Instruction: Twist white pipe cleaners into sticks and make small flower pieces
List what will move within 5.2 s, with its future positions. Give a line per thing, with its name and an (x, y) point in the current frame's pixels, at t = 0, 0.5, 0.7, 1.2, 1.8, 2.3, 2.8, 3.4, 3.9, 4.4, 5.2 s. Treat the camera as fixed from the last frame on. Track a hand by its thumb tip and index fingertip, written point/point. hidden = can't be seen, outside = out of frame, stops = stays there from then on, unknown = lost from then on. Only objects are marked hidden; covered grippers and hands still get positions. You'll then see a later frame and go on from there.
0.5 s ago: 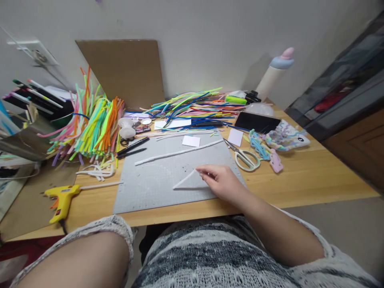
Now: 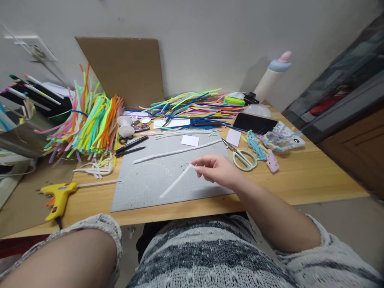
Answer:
white twisted pipe cleaner stick: (201, 170) (219, 191) (222, 206) (246, 196) (258, 201) (254, 199) (261, 199) (261, 202) (267, 193) (251, 190) (262, 193)
right hand: (196, 170)/(189, 166) (195, 174)/(189, 170) (192, 183)/(187, 180) (193, 195)/(185, 197) (203, 181)/(194, 175) (204, 198)/(193, 196) (209, 189)/(197, 182) (210, 189)/(201, 183) (204, 193)/(199, 190) (205, 189)/(201, 191) (210, 186)/(205, 185)

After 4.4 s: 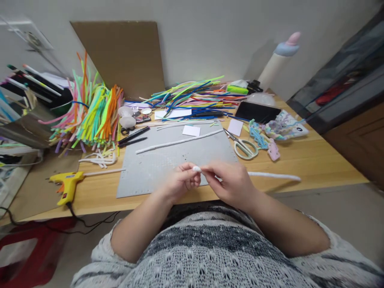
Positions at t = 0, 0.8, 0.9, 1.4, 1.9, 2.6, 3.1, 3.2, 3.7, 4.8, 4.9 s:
white twisted pipe cleaner stick: (251, 174) (260, 176) (264, 177) (255, 177) (286, 176) (255, 184) (206, 166) (205, 165) (199, 166) (243, 111) (244, 123)
left hand: (199, 169)/(197, 174) (203, 175)/(203, 180) (203, 177)/(204, 180) (202, 166)/(199, 175) (201, 173)/(201, 175) (203, 172)/(204, 178) (198, 171)/(202, 172) (197, 172)/(201, 174) (196, 170)/(196, 175) (187, 171)/(188, 178) (188, 173)/(191, 177)
right hand: (206, 174)/(202, 176) (210, 171)/(205, 170) (210, 170)/(206, 170) (208, 175)/(203, 175) (208, 174)/(208, 177) (208, 173)/(212, 172) (206, 167)/(214, 166) (205, 168)/(214, 164) (198, 173)/(206, 172) (207, 173)/(205, 169) (202, 167)/(199, 165)

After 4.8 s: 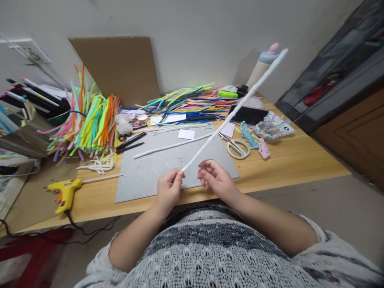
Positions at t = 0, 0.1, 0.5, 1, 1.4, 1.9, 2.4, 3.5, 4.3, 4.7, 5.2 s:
white twisted pipe cleaner stick: (231, 115) (232, 126) (227, 139) (228, 136) (203, 130) (201, 141) (196, 128) (197, 153) (196, 160) (202, 162) (212, 135)
left hand: (183, 173)/(185, 180) (184, 175)/(187, 179) (186, 176)/(189, 179) (186, 177)/(191, 181) (193, 180)/(196, 191) (193, 183)/(195, 191) (192, 184)/(193, 189) (174, 204)/(172, 213) (166, 200)/(165, 210) (168, 198)/(165, 209) (175, 180)/(175, 186)
right hand: (201, 174)/(200, 170) (196, 168)/(194, 167) (194, 161)/(192, 166) (189, 167)/(191, 175) (188, 171)/(195, 179) (192, 171)/(194, 179) (187, 177)/(187, 171) (216, 110)/(214, 111) (243, 109)/(239, 114) (242, 109)/(237, 120) (187, 156)/(187, 159)

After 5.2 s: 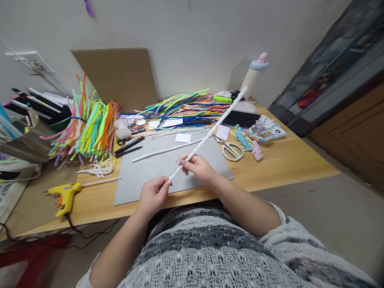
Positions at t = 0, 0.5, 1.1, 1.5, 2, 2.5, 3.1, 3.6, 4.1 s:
white twisted pipe cleaner stick: (205, 138) (225, 140) (221, 142) (229, 137) (219, 135) (219, 141) (204, 175) (207, 192) (206, 190)
left hand: (172, 182)/(172, 188) (176, 171)/(176, 176) (178, 173)/(181, 178) (181, 173)/(182, 179) (178, 173)/(179, 179) (177, 175)/(180, 176) (163, 169)/(156, 157) (175, 168)/(173, 170) (161, 163)/(163, 167)
right hand: (182, 158)/(183, 161) (188, 158)/(188, 161) (180, 171)/(182, 173) (180, 173)/(181, 175) (195, 159)/(192, 159) (191, 165)/(189, 172) (179, 171)/(180, 177) (178, 175)/(177, 182) (180, 178)/(179, 183)

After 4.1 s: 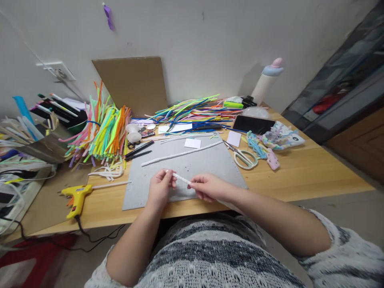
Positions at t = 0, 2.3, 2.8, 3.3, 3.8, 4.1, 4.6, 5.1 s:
white twisted pipe cleaner stick: (219, 200) (185, 159) (187, 139) (207, 136) (203, 132) (209, 146) (195, 163) (190, 164)
white twisted pipe cleaner stick: (182, 153) (182, 153) (181, 150) (190, 120) (200, 144) (206, 147) (193, 162) (168, 152)
left hand: (172, 169)/(174, 173) (126, 142)/(124, 138) (152, 158)/(152, 159) (188, 159)/(190, 159) (196, 166)/(199, 166) (189, 181)/(190, 185) (169, 197)/(172, 199) (127, 171)/(122, 172)
right hand: (192, 185)/(190, 190) (197, 157)/(197, 157) (213, 143)/(211, 143) (204, 143)/(203, 142) (198, 149)/(197, 148) (212, 135)/(210, 132) (219, 127)/(219, 129) (217, 131)/(215, 128)

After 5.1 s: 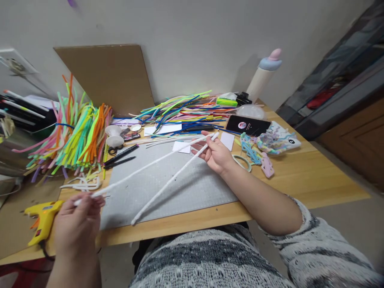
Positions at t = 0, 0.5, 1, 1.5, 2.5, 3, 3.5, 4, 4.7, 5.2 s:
white twisted pipe cleaner stick: (176, 176) (181, 173) (178, 169) (174, 170) (165, 181) (188, 168) (198, 125) (195, 128) (199, 117) (199, 116)
white twisted pipe cleaner stick: (147, 166) (115, 172) (169, 161) (171, 165) (163, 170) (185, 165) (195, 125) (192, 127) (193, 114) (192, 113)
left hand: (95, 192)/(89, 193) (39, 200)/(41, 206) (116, 196)/(123, 193) (125, 196)/(130, 194) (120, 212)/(120, 206) (142, 208)/(143, 205) (192, 174)/(195, 172) (192, 179)/(196, 181) (192, 178)/(198, 178) (192, 177)/(198, 176)
right hand: (206, 137)/(204, 134) (211, 136)/(208, 135) (215, 137)/(210, 137) (216, 139)/(212, 138) (209, 140)/(207, 144) (226, 114)/(222, 134) unknown

